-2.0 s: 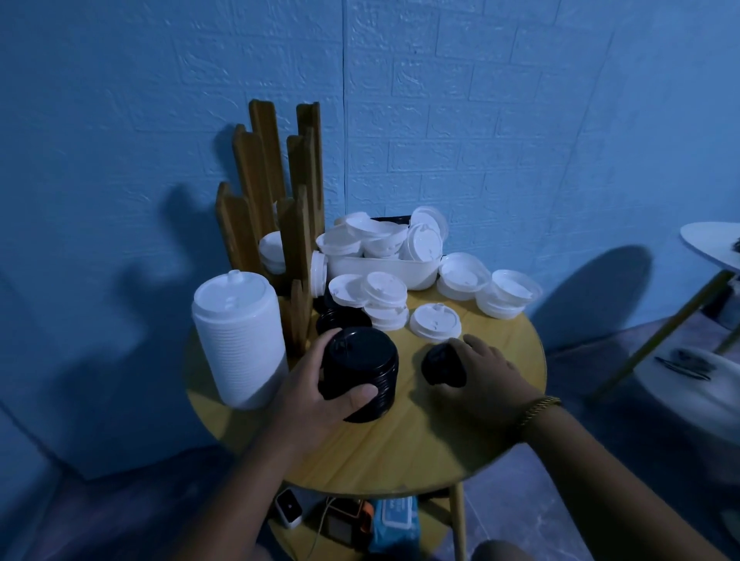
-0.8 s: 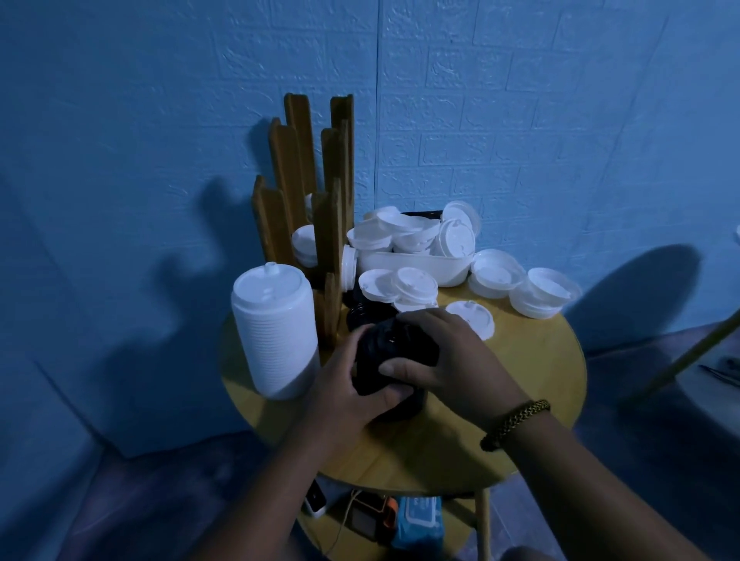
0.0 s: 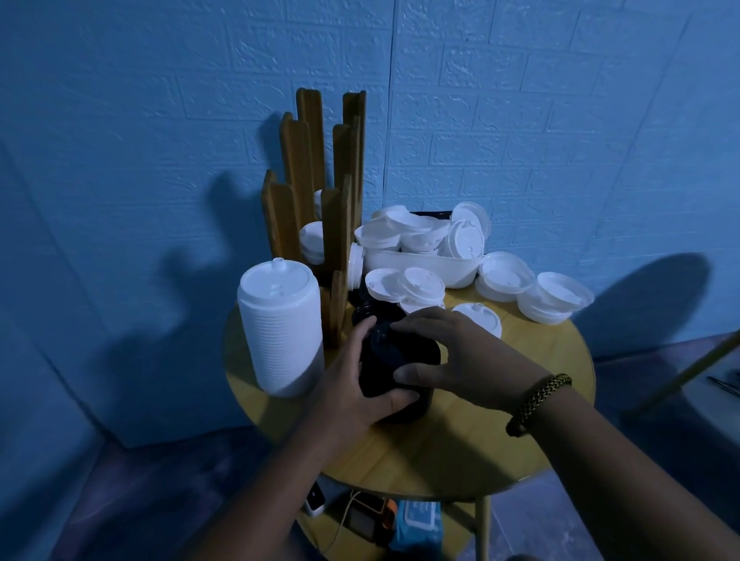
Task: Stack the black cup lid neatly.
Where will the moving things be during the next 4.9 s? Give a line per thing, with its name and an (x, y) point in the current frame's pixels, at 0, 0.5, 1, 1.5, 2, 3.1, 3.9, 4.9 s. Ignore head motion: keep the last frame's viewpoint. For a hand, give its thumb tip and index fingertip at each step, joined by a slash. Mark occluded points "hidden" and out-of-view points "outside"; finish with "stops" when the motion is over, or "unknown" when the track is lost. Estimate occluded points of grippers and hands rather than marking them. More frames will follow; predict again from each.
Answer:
stack of black cup lids: (394, 379) (402, 371) (403, 372) (402, 372) (401, 370) (399, 378) (398, 368) (398, 358)
black cup lid: (378, 312) (378, 313) (422, 316) (465, 368) (434, 323) (401, 344) (398, 339) (400, 330)
white cup lid: (479, 319) (479, 319) (479, 319) (479, 319) (479, 319) (479, 319) (479, 319) (475, 336)
left hand: (415, 391)/(376, 313) (419, 390)/(378, 318) (410, 374)/(387, 320) (411, 371)/(386, 320) (418, 387)/(384, 322) (418, 390)/(381, 320) (414, 383)/(384, 314) (412, 379)/(375, 309)
right hand: (395, 370)/(388, 319) (417, 334)/(401, 324) (452, 311)/(446, 333) (472, 382)/(467, 334) (433, 341)/(436, 299) (382, 373)/(396, 314) (408, 325)/(397, 307) (464, 349)/(481, 321)

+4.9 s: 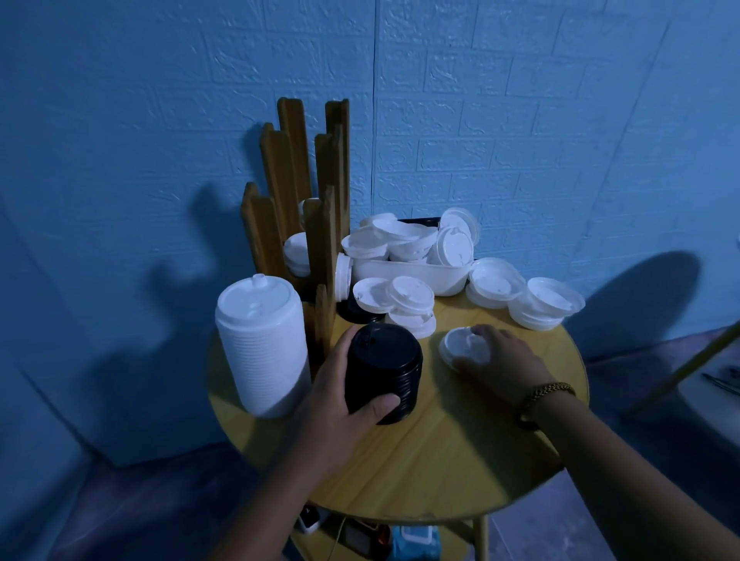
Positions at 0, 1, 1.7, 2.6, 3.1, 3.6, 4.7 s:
stack of black cup lids: (384, 375) (374, 382) (371, 383) (374, 385) (375, 389) (377, 389) (377, 406)
black cup lid: (385, 346) (375, 355) (374, 356) (375, 357) (375, 359) (375, 360) hidden
black cup lid: (355, 310) (355, 310) (355, 310) (393, 334) (454, 412) (440, 369) (386, 366)
white cup lid: (465, 347) (550, 381) stops
white cup lid: (412, 323) (410, 320) (487, 349) stops
white cup lid: (371, 294) (371, 294) (390, 291) (435, 315) stops
white cup lid: (410, 294) (451, 302) (489, 314) stops
left hand: (399, 396)/(359, 325) (388, 417)/(342, 341) (388, 412)/(342, 338) (388, 412)/(348, 344) (387, 409)/(343, 335) (390, 413)/(348, 337) (397, 420)/(361, 354)
right hand: (454, 360)/(471, 329) (405, 341)/(418, 318) (382, 331)/(378, 306) (393, 364)/(380, 336) (440, 407)/(443, 368) (419, 394)/(432, 329) (366, 381)/(392, 327)

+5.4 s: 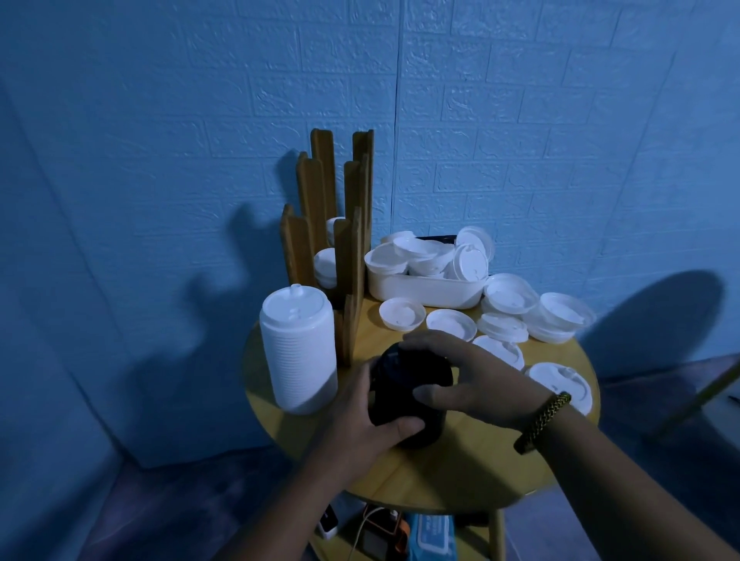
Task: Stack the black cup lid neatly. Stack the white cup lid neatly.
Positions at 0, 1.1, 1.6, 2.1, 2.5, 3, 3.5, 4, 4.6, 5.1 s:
stack of black cup lids: (406, 405) (413, 387) (411, 388) (405, 370) (387, 338) (383, 334) stops
black cup lid: (412, 369) (415, 362) (412, 363) (407, 344) (388, 317) (384, 310) stops
white cup lid: (562, 386) (562, 386) (562, 386) (562, 386) (562, 386) (562, 386) (513, 407) (433, 414) (431, 418) (418, 429)
white cup lid: (499, 352) (499, 352) (499, 352) (499, 352) (499, 352) (499, 352) (499, 352) (496, 350) (483, 382) (433, 408)
left hand: (420, 419)/(390, 357) (425, 421)/(383, 340) (419, 433)/(377, 341) (400, 413)/(366, 334) (394, 404)/(386, 362) (427, 408)/(417, 365) (477, 423)/(467, 368) (445, 442)/(421, 386) (445, 448)/(406, 358) (441, 447)/(402, 354)
right hand: (414, 392)/(399, 345) (417, 411)/(437, 341) (410, 415)/(440, 343) (402, 390)/(427, 329) (381, 355)/(407, 305) (464, 371)/(486, 325) (511, 431)/(517, 392) (466, 389)/(467, 363) (467, 400)/(490, 362) (420, 426)/(422, 398)

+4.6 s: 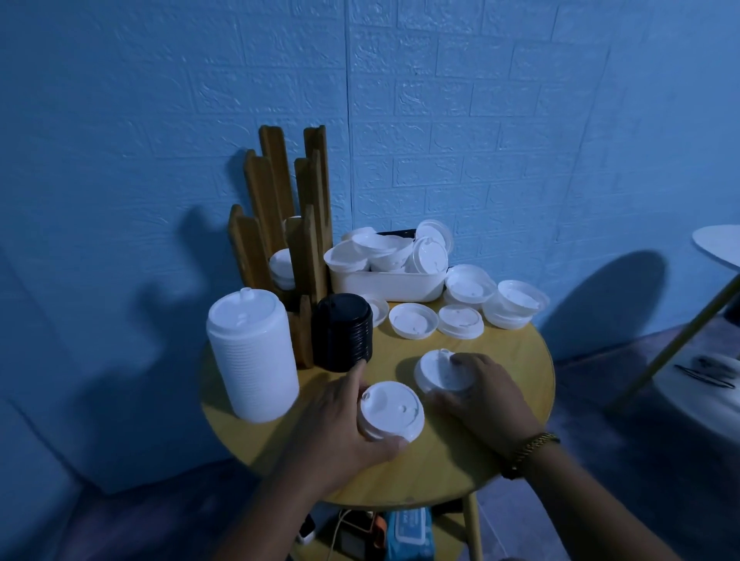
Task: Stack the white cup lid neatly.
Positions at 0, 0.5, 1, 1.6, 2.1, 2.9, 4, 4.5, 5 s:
white cup lid: (391, 413) (377, 426) (376, 426) (393, 432) (399, 426) (392, 431) hidden hidden hidden
white cup lid: (443, 372) (392, 403) (393, 404) (396, 408) (398, 406) (392, 417) hidden hidden hidden
white cup lid: (413, 320) (413, 320) (413, 320) (413, 320) (409, 330) (405, 389) (388, 406) (397, 401) (395, 403)
left hand: (407, 441)/(366, 355) (403, 441)/(362, 352) (403, 447)/(366, 355) (402, 436)/(378, 365) (403, 434)/(378, 366) (405, 442)/(364, 354) (403, 441)/(372, 363) (402, 444)/(369, 357) (400, 445)/(367, 356)
right hand: (428, 392)/(450, 352) (381, 423)/(382, 394) (388, 428)/(390, 402) (397, 403)/(386, 375) (409, 360)/(400, 351) (404, 386)/(408, 364) (398, 377)/(382, 376) (389, 429)/(389, 368) (379, 430)/(386, 367)

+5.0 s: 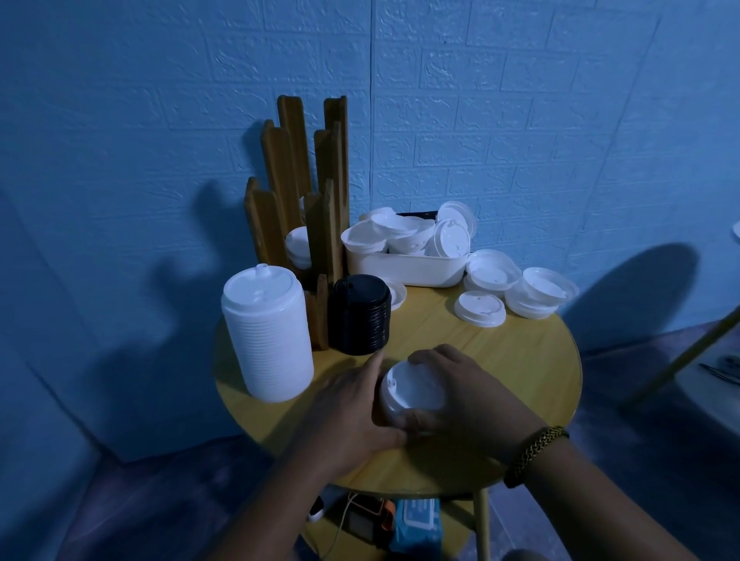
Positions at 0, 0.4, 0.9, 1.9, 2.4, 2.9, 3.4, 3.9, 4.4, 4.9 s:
white cup lid: (480, 309) (480, 309) (480, 309) (482, 303) (473, 355) (472, 372) (454, 358) (419, 383) stops
left hand: (418, 433)/(385, 340) (412, 432)/(392, 342) (414, 419)/(393, 346) (425, 403)/(403, 341) (427, 412)/(400, 344) (426, 413)/(403, 350) (432, 421)/(398, 337) (426, 428)/(395, 335) (422, 425)/(406, 349) (423, 412)/(402, 344)
right hand: (396, 417)/(405, 352) (389, 411)/(402, 353) (420, 415)/(422, 356) (461, 334)/(463, 310) (460, 357)/(461, 328) (467, 395)/(464, 346) (440, 377)/(453, 330) (407, 410)/(413, 353) (406, 408)/(411, 361) (432, 352)/(417, 354)

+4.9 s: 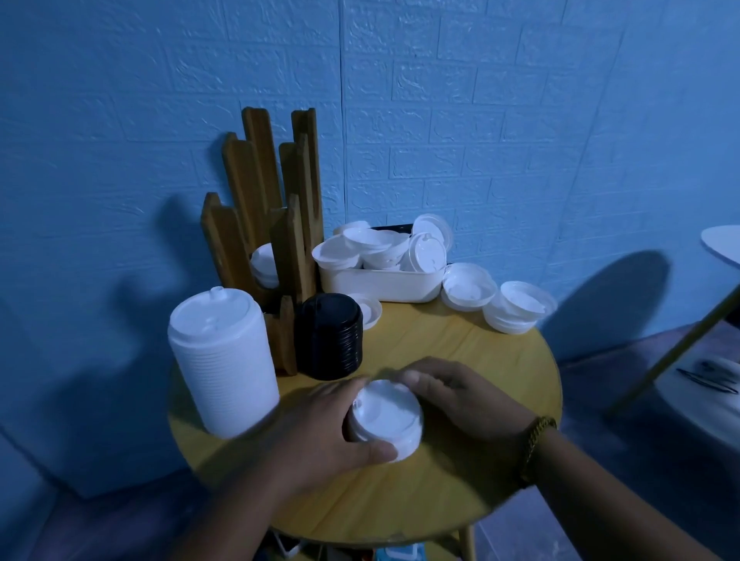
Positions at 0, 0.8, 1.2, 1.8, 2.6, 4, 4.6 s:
white cup lid: (369, 311) (414, 326) (442, 380) (435, 386) (377, 402) (448, 367) (448, 366)
white cup lid: (527, 300) (527, 300) (527, 300) (527, 300) (527, 300) (527, 300) (514, 309)
left hand: (395, 445)/(374, 368) (388, 440)/(368, 368) (389, 441)/(369, 368) (388, 447)/(364, 372) (385, 456)/(357, 354) (457, 406)/(427, 341) (457, 404)/(424, 338)
right hand: (404, 378)/(389, 379) (421, 334)/(415, 321) (474, 368)/(478, 353) (420, 412)/(429, 350) (365, 436)/(362, 376) (490, 334)/(496, 313) (513, 312)/(507, 296)

